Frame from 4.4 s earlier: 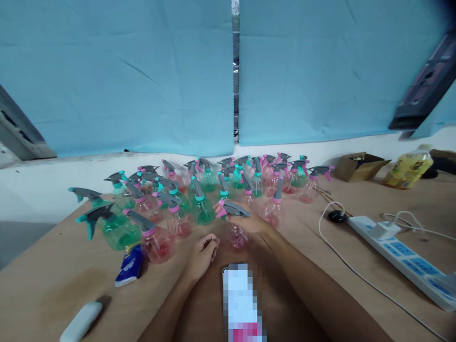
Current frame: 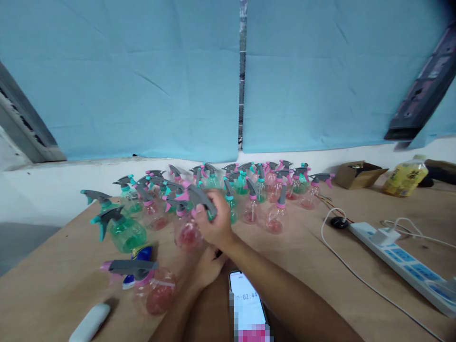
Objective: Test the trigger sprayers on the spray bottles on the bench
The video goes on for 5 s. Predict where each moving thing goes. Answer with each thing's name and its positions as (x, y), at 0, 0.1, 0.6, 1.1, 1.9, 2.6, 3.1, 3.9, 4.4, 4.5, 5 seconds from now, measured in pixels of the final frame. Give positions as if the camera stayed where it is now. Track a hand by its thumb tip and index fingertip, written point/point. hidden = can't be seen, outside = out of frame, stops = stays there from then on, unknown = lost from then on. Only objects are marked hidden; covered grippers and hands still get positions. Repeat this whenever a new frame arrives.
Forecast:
pink spray bottle with grey head: (188, 224) (214, 220) (243, 232) (242, 234) (241, 234) (241, 234) (238, 234) (186, 236) (168, 250) stops
left hand: (229, 250)/(231, 251) (230, 249)/(231, 255) (231, 246)/(230, 257) (231, 247)/(231, 257) (232, 246)/(232, 257) (232, 247)/(232, 258) (232, 247)/(231, 260) (225, 258)/(229, 249) unknown
right hand: (196, 207)/(200, 205) (219, 197)/(222, 199) (237, 213)/(240, 206) (236, 224)/(229, 224) unknown

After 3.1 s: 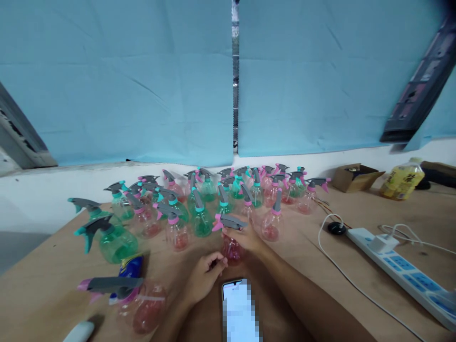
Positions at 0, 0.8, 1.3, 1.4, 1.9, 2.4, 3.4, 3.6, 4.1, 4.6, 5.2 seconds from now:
pink spray bottle with grey head: (233, 243) (178, 249) (160, 262) stops
pink spray bottle with grey head: (177, 231) (177, 231) (177, 231) (177, 231) (179, 232) (189, 234) (236, 241) stops
left hand: (226, 259)/(225, 272) (220, 270)/(224, 259) unknown
right hand: (225, 231)/(222, 224) (183, 234)/(182, 233) (147, 251)/(149, 245) (148, 254)/(150, 249) (167, 214)/(174, 205) (184, 214)/(187, 215) (226, 226)/(221, 215) (227, 232)/(219, 230) (231, 234)/(223, 233) stops

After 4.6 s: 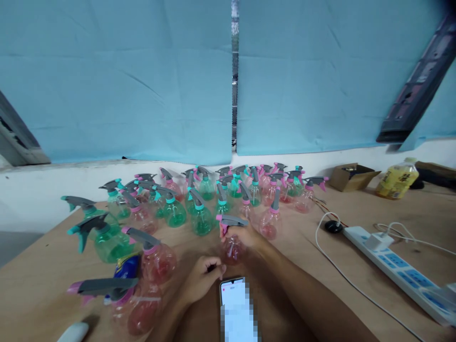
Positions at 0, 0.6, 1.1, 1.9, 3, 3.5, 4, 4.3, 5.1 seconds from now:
pink spray bottle with grey head: (233, 242) (233, 242) (229, 238) (212, 234) (178, 234) stops
green spray bottle with grey head: (201, 217) (201, 217) (201, 217) (201, 217) (197, 219) (201, 221) (226, 233) (235, 241) (235, 245)
left hand: (226, 265)/(221, 282) (227, 265)/(222, 281) (227, 266)/(223, 283) (220, 258)/(226, 266) (219, 262)/(222, 273) (221, 257)/(229, 261) (222, 256)/(229, 259) (221, 256)/(228, 261) (221, 256)/(225, 264)
right hand: (228, 233)/(223, 232) (228, 234)/(219, 232) (222, 227)/(219, 218) (216, 232)/(213, 223) (193, 224)/(186, 209) (201, 213)/(195, 208) (226, 219)/(219, 215) (232, 224)/(228, 217) (226, 234)/(216, 229)

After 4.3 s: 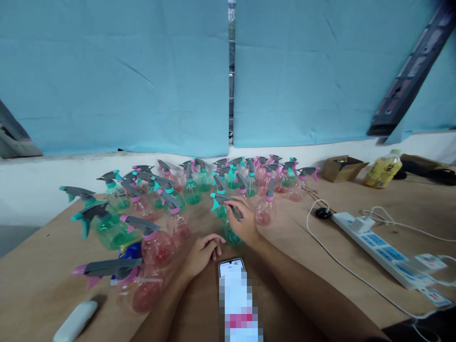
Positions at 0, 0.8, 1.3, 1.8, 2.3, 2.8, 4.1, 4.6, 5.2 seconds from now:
green spray bottle with grey head: (232, 226) (232, 229) (231, 227) (231, 227) (231, 227) (228, 226) (194, 204) stops
green spray bottle with grey head: (220, 195) (220, 195) (220, 195) (220, 195) (220, 195) (220, 195) (222, 203) (221, 203) (226, 220)
left hand: (218, 240)/(225, 245) (219, 240)/(223, 248) (219, 241)/(222, 249) (220, 242)/(223, 250) (219, 242)/(222, 250) (215, 243)/(218, 251) (213, 234)/(211, 222) (210, 231)/(202, 219) (212, 232)/(213, 225)
right hand: (229, 210)/(225, 204) (223, 219)/(213, 215) (224, 219)/(215, 216) (224, 218)/(215, 217) (223, 217)/(214, 216) (219, 215)/(212, 207) (222, 208)/(216, 196) (215, 206)/(213, 194) (224, 215)/(234, 212)

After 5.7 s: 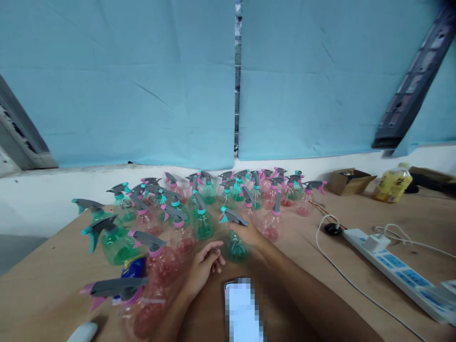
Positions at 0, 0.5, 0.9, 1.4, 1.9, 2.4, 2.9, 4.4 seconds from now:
green spray bottle with grey head: (234, 240) (235, 242) (234, 241) (234, 241) (233, 241) (229, 232) (225, 221) (229, 210)
pink spray bottle with grey head: (249, 211) (249, 211) (249, 211) (249, 211) (249, 211) (249, 211) (249, 211) (244, 225)
left hand: (220, 248)/(224, 244) (223, 250)/(218, 266) (222, 249)/(218, 266) (224, 249)/(219, 266) (224, 250)/(219, 267) (223, 252)/(219, 268) (224, 252)/(220, 268) (225, 251)/(223, 266)
right hand: (230, 226)/(220, 219) (230, 230)/(221, 228) (229, 231)/(220, 229) (230, 231)/(220, 227) (228, 231)/(220, 231) (228, 231)/(230, 210) (223, 235)/(230, 209) (240, 213)/(235, 204)

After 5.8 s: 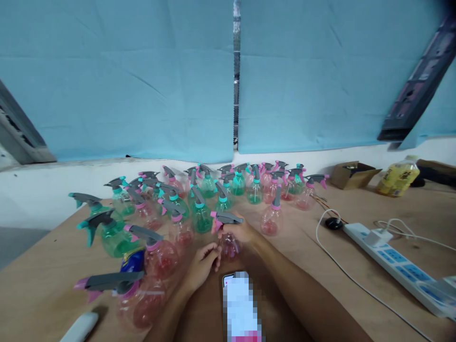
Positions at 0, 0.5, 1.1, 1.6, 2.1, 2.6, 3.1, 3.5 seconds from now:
pink spray bottle with grey head: (229, 239) (229, 240) (228, 240) (243, 221) (245, 212) (246, 206) stops
right hand: (224, 231)/(216, 231) (224, 232)/(215, 233) (222, 232)/(213, 230) (240, 213)/(244, 199) (241, 211)/(249, 193) (242, 203)/(260, 186) (270, 183)/(284, 167) (270, 203)/(270, 203)

